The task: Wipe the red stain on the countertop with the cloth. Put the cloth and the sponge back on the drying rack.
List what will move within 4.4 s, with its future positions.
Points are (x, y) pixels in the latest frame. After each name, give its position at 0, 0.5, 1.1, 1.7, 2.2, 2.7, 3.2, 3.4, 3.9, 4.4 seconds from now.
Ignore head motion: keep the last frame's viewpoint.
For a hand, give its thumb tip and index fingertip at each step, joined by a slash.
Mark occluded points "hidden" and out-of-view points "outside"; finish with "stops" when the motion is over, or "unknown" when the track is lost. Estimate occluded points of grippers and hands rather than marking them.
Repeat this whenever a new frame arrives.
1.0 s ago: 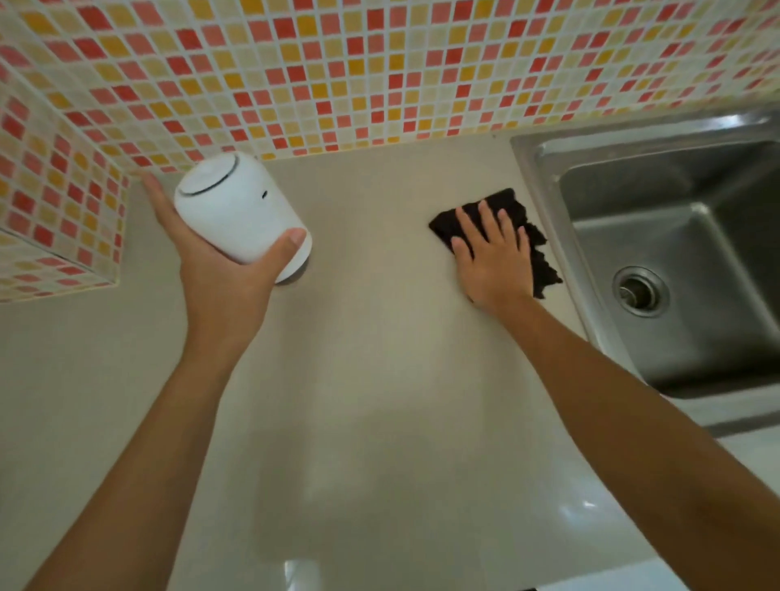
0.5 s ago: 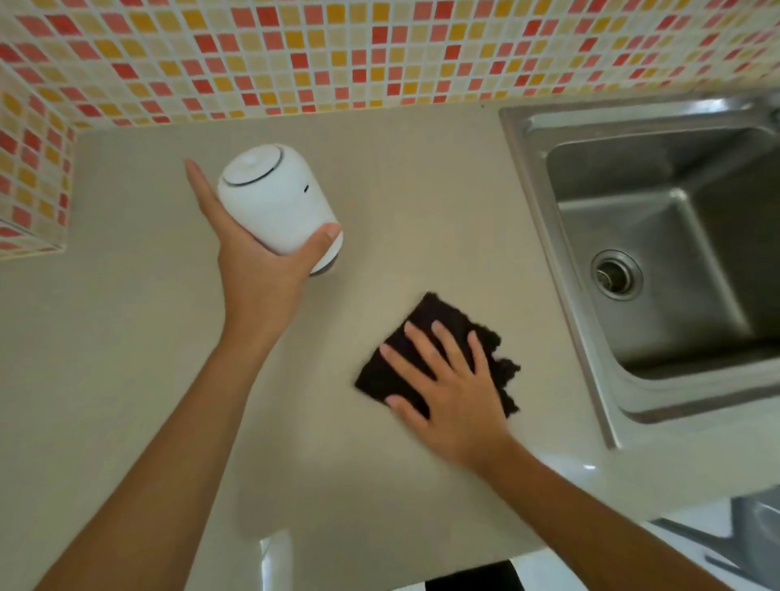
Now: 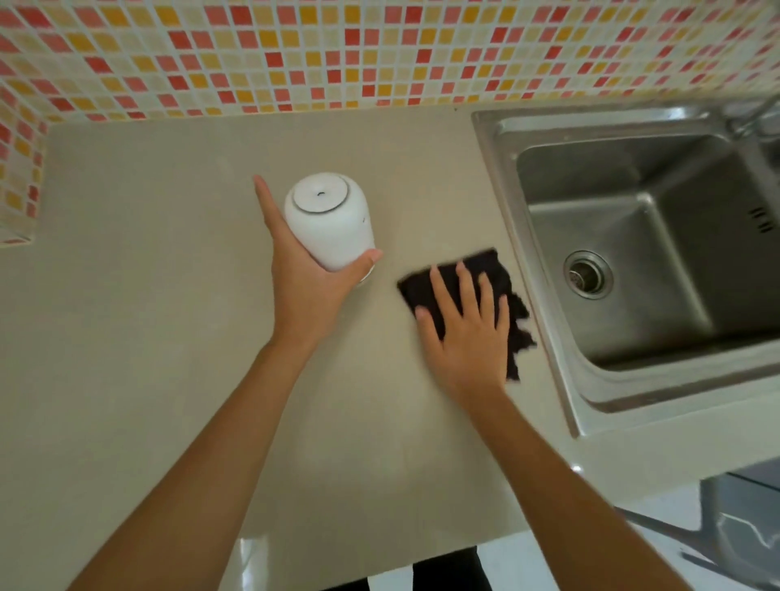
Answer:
white cylindrical humidifier: (331, 223) (365, 235) (364, 247) stops
black cloth: (469, 307) (506, 336) (490, 331) (493, 297) (747, 175) outside outside outside outside outside
left hand: (380, 254)/(260, 183) (407, 269)/(303, 191) (410, 364)/(388, 320) (474, 255)/(462, 248) (731, 152)/(724, 157) outside outside outside outside outside
right hand: (425, 312)/(440, 275) (465, 325)/(479, 296) (517, 309)/(530, 275) (506, 244)/(513, 236) (776, 154)/outside outside outside outside outside outside

